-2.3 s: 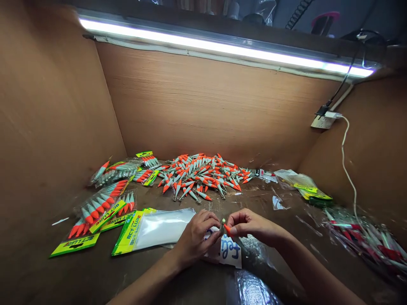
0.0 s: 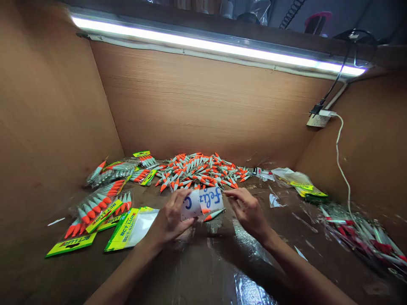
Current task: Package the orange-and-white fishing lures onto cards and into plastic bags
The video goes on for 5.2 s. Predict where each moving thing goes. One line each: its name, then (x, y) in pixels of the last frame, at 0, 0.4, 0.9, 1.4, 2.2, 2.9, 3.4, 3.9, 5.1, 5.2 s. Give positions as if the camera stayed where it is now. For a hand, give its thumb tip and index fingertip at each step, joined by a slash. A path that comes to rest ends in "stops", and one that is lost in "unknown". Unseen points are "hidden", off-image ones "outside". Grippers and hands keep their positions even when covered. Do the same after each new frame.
white card sleeve with blue lettering: (202, 202) (189, 196) (199, 200) (214, 215) (200, 224) (199, 228) (198, 224) (196, 224) (237, 238) (245, 246)
orange-and-white fishing lure: (206, 210) (197, 202) (202, 207) (215, 226) (213, 235) (216, 240) hidden hidden (228, 254) (233, 263)
orange-and-white fishing lure: (213, 215) (210, 209) (243, 203) (230, 209) (200, 225) hidden hidden hidden (239, 244) (248, 253)
left hand: (192, 216)/(195, 193) (186, 208)/(184, 186) (189, 213)/(189, 191) (201, 231)/(207, 205) (201, 241)/(206, 211) (206, 247)/(208, 217) (207, 233)/(207, 223) (208, 229)/(207, 220) (212, 258)/(221, 224) (216, 265)/(227, 229)
right hand: (230, 202)/(223, 195) (218, 210)/(207, 201) (246, 202)/(245, 198) (231, 214)/(227, 210) (198, 176)/(199, 177) (172, 162)/(172, 158) (154, 169)/(154, 165) (154, 172)/(153, 168) (250, 221)/(250, 216) (249, 219)/(247, 215)

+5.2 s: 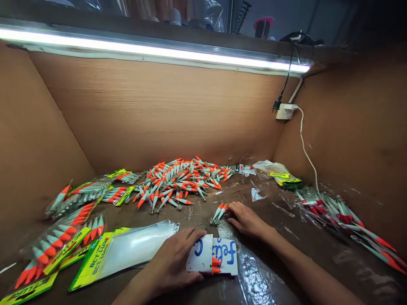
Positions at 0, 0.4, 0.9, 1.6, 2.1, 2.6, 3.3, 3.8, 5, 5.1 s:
white card sleeve with blue lettering: (212, 255) (215, 258) (215, 251) (214, 242) (217, 246) (216, 245) (214, 245) (213, 248) (218, 242) (218, 244)
orange-and-white fishing lure: (215, 270) (223, 273) (223, 264) (223, 252) (224, 257) (224, 255) (225, 254) (223, 260) (226, 253) (227, 254)
orange-and-white fishing lure: (216, 262) (222, 264) (223, 256) (222, 244) (223, 249) (223, 247) (224, 247) (223, 253) (225, 246) (226, 247)
orange-and-white fishing lure: (222, 213) (223, 213) (228, 209) (223, 231) (221, 238) (220, 236) (223, 241) hidden (224, 239) (225, 241)
orange-and-white fishing lure: (218, 212) (216, 209) (216, 209) (216, 209) (216, 209) (228, 210) (222, 233) hidden (223, 232) (224, 234)
orange-and-white fishing lure: (184, 202) (184, 202) (184, 202) (184, 202) (184, 202) (184, 202) (184, 202) (184, 203) (230, 225) (225, 229)
left hand: (198, 277)/(207, 236) (195, 284)/(208, 233) (198, 273)/(204, 232) (201, 262)/(202, 227) (203, 266)/(205, 229) (202, 265)/(204, 229) (204, 269)/(204, 230) (205, 278)/(203, 230) (203, 262)/(204, 226) (205, 264)/(206, 227)
right hand: (231, 220)/(228, 216) (229, 213)/(223, 210) (234, 212)/(230, 216) (229, 234)/(228, 234) (226, 216)/(216, 213) (235, 212)/(232, 211) (220, 236)/(217, 241) (187, 206)/(188, 206) (238, 225)/(237, 225) (230, 230)/(229, 230)

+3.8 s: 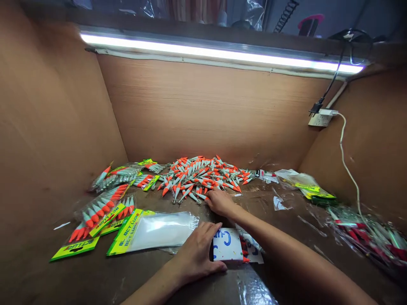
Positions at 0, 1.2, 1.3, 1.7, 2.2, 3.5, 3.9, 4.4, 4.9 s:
white card sleeve with blue lettering: (234, 246) (238, 241) (239, 242) (236, 241) (239, 247) (237, 230) (236, 241) (237, 252) (232, 255)
orange-and-white fishing lure: (245, 260) (247, 254) (248, 255) (250, 253) hidden (231, 219) (229, 230) (228, 239) (223, 242)
orange-and-white fishing lure: (244, 252) (246, 247) (248, 248) (248, 247) hidden (233, 225) (230, 235) (230, 246) (223, 249)
orange-and-white fishing lure: hidden (245, 239) (247, 241) (247, 241) hidden (234, 230) (231, 241) (232, 253) (224, 255)
orange-and-white fishing lure: hidden (245, 232) (246, 234) (246, 235) hidden (235, 237) (233, 247) (235, 261) (226, 262)
orange-and-white fishing lure: (203, 197) (252, 227) (247, 230) hidden hidden (236, 241) (234, 254) (235, 266) (225, 268)
clear plastic bag with yellow header: (155, 231) (155, 231) (155, 231) (155, 231) (161, 230) (186, 256) (200, 259) (182, 259) (185, 258)
left hand: (224, 273)/(224, 225) (223, 258)/(225, 222) (225, 260)/(227, 223) (231, 265)/(229, 226) (171, 219)/(171, 214) (205, 224)/(205, 232) (208, 227)/(207, 218) (204, 264)/(209, 248) (221, 285)/(216, 251)
right hand: (208, 200)/(208, 200) (261, 229)/(259, 228) (251, 231)/(250, 231) (248, 228)/(237, 208) (253, 259)/(229, 234) (259, 242)/(238, 214) (259, 254)/(236, 224) (264, 264)/(235, 231) (251, 272)/(231, 232)

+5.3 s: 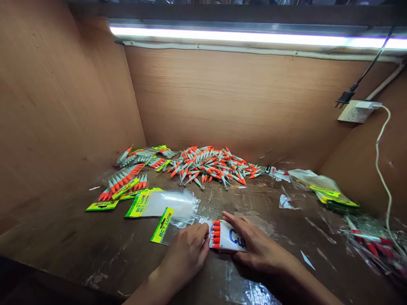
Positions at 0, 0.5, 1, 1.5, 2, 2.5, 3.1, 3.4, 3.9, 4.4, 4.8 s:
white card sleeve with blue lettering: (226, 236) (227, 236) (223, 232) (227, 231) (233, 231) (224, 175) (209, 174) (200, 168) (214, 178) (209, 184) (209, 184)
clear plastic bag with yellow header: (180, 230) (188, 230) (199, 230) (199, 230) (194, 226) (216, 201) (210, 204) (213, 217) (206, 220) (200, 223) (201, 242)
left hand: (205, 238)/(207, 242) (215, 246)/(221, 250) (201, 247)/(207, 222) (221, 253)/(221, 212) (234, 261)/(235, 211) (239, 199)/(235, 181) (214, 185)/(216, 169) (203, 172)/(208, 157) (216, 190)/(212, 167) (185, 217)/(182, 221) (211, 198)/(210, 202)
right hand: (240, 256)/(225, 214) (242, 257)/(224, 232) (237, 253)/(228, 229) (235, 254)/(226, 226) (239, 252)/(229, 207) (256, 209)/(270, 180) (246, 214)/(252, 187) (244, 216)/(248, 190) (225, 216)/(221, 203) (202, 202)/(201, 205) (219, 202)/(214, 197)

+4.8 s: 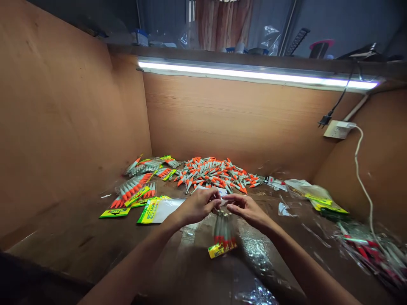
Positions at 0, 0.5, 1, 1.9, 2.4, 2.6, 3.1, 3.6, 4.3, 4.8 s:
clear plastic bag with yellow header: (223, 231) (240, 219) (228, 228) (229, 226) (230, 227) (230, 226) (228, 228) (229, 226) (229, 225) (224, 228)
left hand: (222, 202)/(220, 206) (237, 214)/(235, 213) (229, 227)/(229, 220) (230, 223)/(232, 224) (231, 223)/(232, 224) (230, 221)/(232, 224) (232, 222)/(233, 222) (231, 219)/(232, 222) stops
right hand: (228, 206)/(222, 202) (254, 196)/(251, 201) (251, 227)/(250, 222) (245, 230)/(243, 231) (246, 226)/(243, 223) (246, 227)/(244, 225) (245, 227)/(240, 224) (245, 225)/(242, 222) (245, 223)/(241, 220) (242, 226)/(239, 225)

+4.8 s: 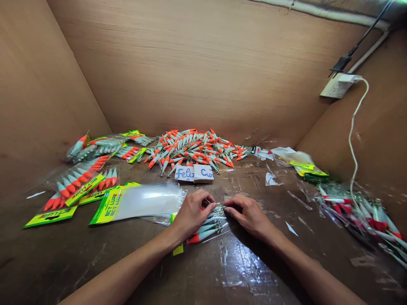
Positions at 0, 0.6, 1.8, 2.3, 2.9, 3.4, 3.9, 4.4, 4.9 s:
clear plastic bag with yellow header: (203, 227) (198, 236) (218, 211) (217, 211) (218, 218) (219, 215) (219, 218) (218, 239) (217, 243)
left hand: (215, 203)/(216, 206) (213, 215)/(214, 201) (219, 201)/(216, 200) (222, 204)/(220, 205) (224, 209)/(222, 208) (223, 206)/(218, 208) (221, 203)/(217, 206) (226, 225)/(221, 224) (226, 229)/(226, 229)
right hand: (228, 209)/(223, 207) (225, 211)/(219, 206) (221, 211)/(219, 212) (222, 211)/(221, 211) (225, 212)/(225, 218) (226, 211)/(223, 214) (226, 207)/(226, 203) (234, 204)/(230, 205) (233, 211)/(232, 211)

